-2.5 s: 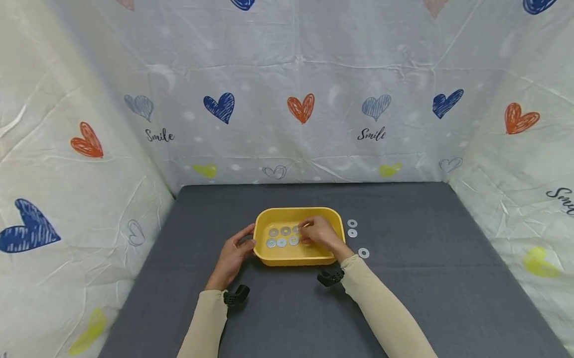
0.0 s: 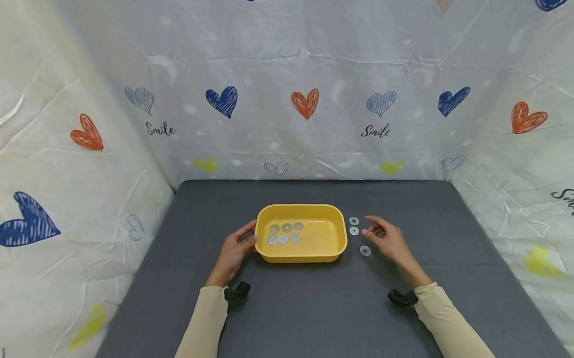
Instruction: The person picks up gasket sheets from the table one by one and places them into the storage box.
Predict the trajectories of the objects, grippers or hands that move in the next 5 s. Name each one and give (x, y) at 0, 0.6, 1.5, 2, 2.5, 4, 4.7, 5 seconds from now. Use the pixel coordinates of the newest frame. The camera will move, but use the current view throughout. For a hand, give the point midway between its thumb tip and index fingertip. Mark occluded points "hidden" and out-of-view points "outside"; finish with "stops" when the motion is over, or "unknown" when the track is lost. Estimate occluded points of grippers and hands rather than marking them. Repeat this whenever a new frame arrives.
right hand: (344, 224) (347, 238) (346, 246) (347, 247) (348, 246) (353, 240) (350, 238) (348, 236)

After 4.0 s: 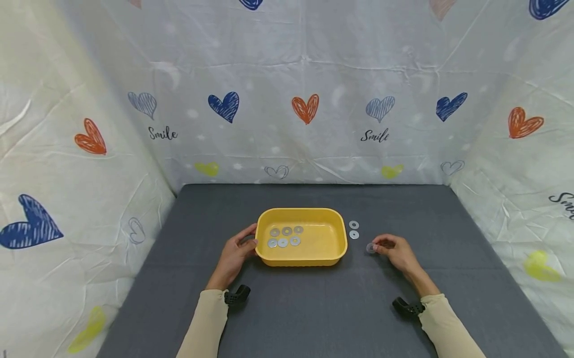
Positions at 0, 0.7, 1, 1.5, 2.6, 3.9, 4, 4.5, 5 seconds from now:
silver metal washer: (371, 248) (367, 246) (365, 243) (362, 240) (348, 229) (316, 222) (314, 223) (307, 229) (305, 233)
right hand: (353, 243) (350, 241) (347, 239) (345, 235) (331, 224) (302, 218) (300, 218) (293, 224) (291, 229)

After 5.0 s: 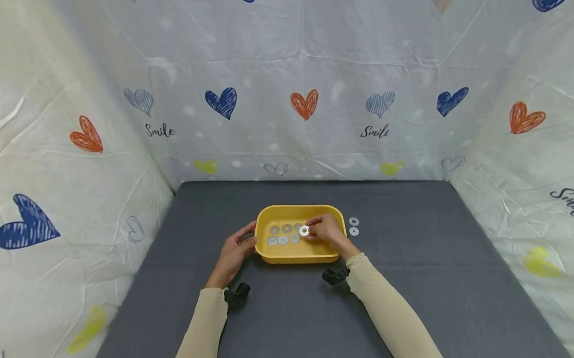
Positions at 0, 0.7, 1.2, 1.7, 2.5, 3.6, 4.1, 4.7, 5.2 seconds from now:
right hand: (290, 226) (293, 227) (292, 224) (297, 222) (321, 213) (342, 213) (336, 213) (336, 218) (336, 218)

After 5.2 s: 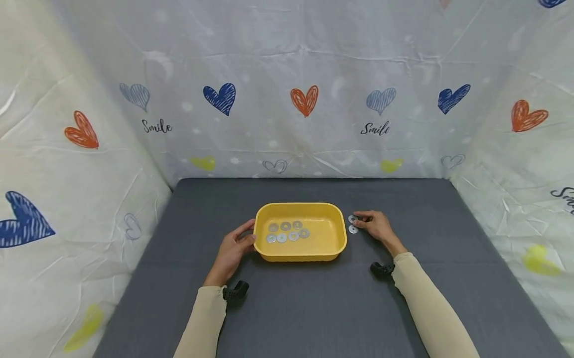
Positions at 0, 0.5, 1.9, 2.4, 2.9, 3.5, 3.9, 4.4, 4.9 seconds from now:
silver metal washer: (352, 219) (352, 220) (358, 220) (362, 213) (361, 213) (359, 212) (354, 209) (342, 205) (327, 207)
right hand: (335, 216) (335, 217) (341, 213) (344, 207) (344, 208) (341, 207) (336, 203) (324, 200) (310, 203)

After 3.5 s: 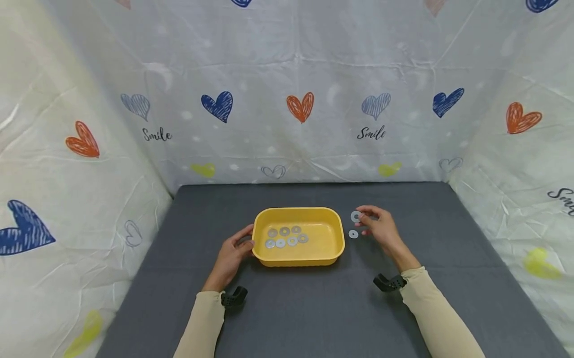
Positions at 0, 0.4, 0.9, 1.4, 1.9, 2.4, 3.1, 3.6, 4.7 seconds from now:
silver metal washer: (356, 216) (351, 213) (338, 208) (324, 211) (310, 219) (299, 226) (286, 235) (278, 244) (274, 252)
right hand: (339, 211) (334, 207) (322, 204) (307, 207) (295, 216) (284, 221) (271, 229) (264, 237) (261, 244)

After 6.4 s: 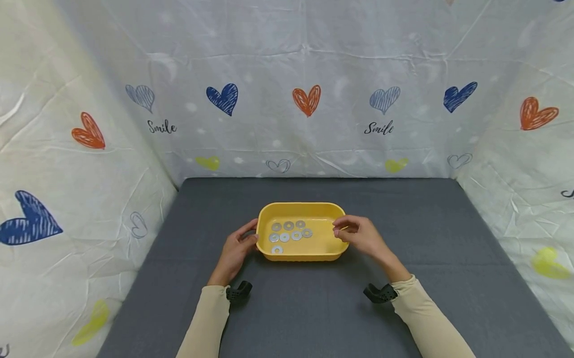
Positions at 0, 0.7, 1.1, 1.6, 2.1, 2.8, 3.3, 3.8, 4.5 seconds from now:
right hand: (315, 228) (339, 227) (343, 224) (343, 225) (340, 227) (341, 228) (344, 227) (347, 226) (351, 223)

